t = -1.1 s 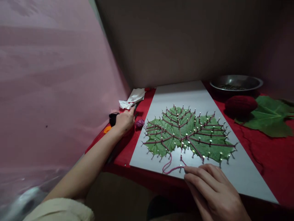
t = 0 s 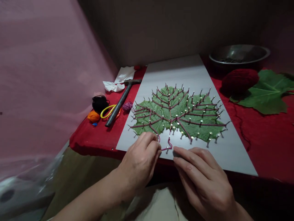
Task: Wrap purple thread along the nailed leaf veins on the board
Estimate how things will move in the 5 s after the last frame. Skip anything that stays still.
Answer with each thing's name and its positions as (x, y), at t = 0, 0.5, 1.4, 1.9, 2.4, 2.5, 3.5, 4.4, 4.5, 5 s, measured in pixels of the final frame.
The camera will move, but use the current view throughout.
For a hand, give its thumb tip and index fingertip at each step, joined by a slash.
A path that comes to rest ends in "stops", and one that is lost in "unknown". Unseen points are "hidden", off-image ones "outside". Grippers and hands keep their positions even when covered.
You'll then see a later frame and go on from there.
purple thread: (164, 149) (161, 150) (167, 154) (166, 144) (161, 151) (161, 151) (172, 146) (170, 153) (170, 154) (174, 154)
left hand: (158, 148)/(161, 152) (152, 156)/(157, 155) (163, 165)/(161, 171) (158, 142)/(158, 147) (143, 155)/(147, 161) (144, 156)/(147, 161) (159, 172)/(161, 168) (153, 171)/(160, 177) (154, 169)/(159, 177) (160, 157)/(166, 154)
right hand: (182, 166)/(173, 160) (181, 169)/(172, 161) (171, 160)/(172, 168) (173, 144)/(173, 153) (176, 154)/(171, 149) (176, 156)/(170, 150) (172, 162)/(168, 150) (169, 161)/(164, 160) (171, 162)/(164, 161) (176, 157)/(172, 160)

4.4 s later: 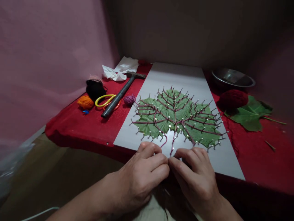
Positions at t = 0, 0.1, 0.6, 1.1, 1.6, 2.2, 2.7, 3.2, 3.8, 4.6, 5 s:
purple thread: (170, 154) (171, 155) (175, 156) (172, 154) (173, 154) (176, 155) (177, 155) (177, 155) (178, 155) (174, 150) (176, 153)
left hand: (160, 171)/(164, 178) (162, 169)/(165, 177) (167, 157)/(172, 155) (161, 153)/(167, 153) (165, 157)/(169, 156) (171, 161)/(176, 156) (173, 159)/(175, 157) (171, 157)/(175, 160) (173, 158)/(175, 159) (170, 156)/(173, 161) (171, 155)/(174, 159)
right hand: (175, 162)/(169, 161) (177, 163)/(170, 162) (182, 158)/(178, 161) (181, 158)/(178, 162) (182, 159)/(179, 162) (182, 159)/(180, 163) (183, 158)/(180, 164) (184, 157)/(181, 164) (184, 157)/(180, 161) (185, 160)/(176, 156) (181, 153)/(179, 156)

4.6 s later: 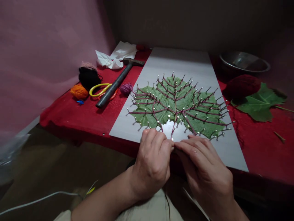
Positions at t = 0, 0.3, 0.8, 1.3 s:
left hand: (168, 147)/(171, 152) (169, 146)/(172, 150) (165, 144)/(168, 151) (161, 151)/(164, 158)
right hand: (184, 151)/(174, 147) (180, 144)/(177, 147) (177, 137)/(175, 139) (176, 149)/(171, 139)

